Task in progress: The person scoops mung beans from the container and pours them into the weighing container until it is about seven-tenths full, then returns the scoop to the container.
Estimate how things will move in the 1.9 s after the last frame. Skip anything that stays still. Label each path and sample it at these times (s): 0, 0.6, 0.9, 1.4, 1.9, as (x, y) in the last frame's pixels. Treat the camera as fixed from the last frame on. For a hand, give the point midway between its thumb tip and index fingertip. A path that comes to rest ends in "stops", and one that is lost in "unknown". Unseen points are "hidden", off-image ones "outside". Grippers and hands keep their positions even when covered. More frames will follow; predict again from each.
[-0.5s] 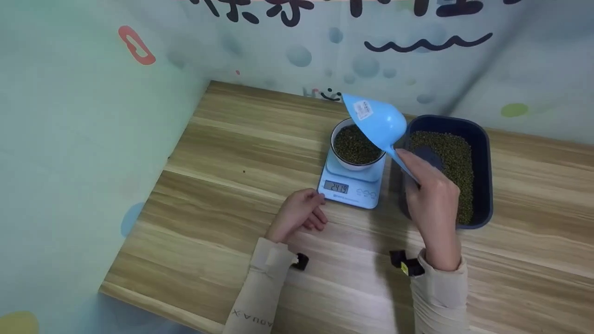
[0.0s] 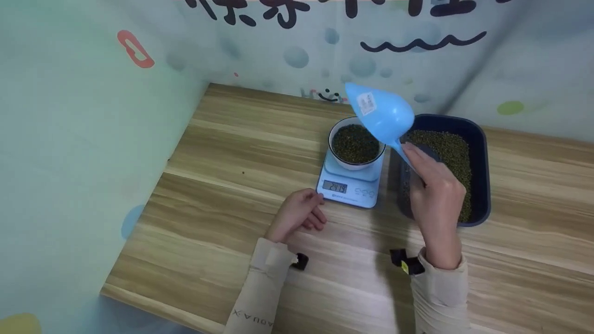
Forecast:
light blue plastic scoop: (389, 124) (401, 136) (410, 167) (431, 222) (456, 205)
right hand: (411, 151) (414, 160) (428, 198) (448, 252) (461, 231)

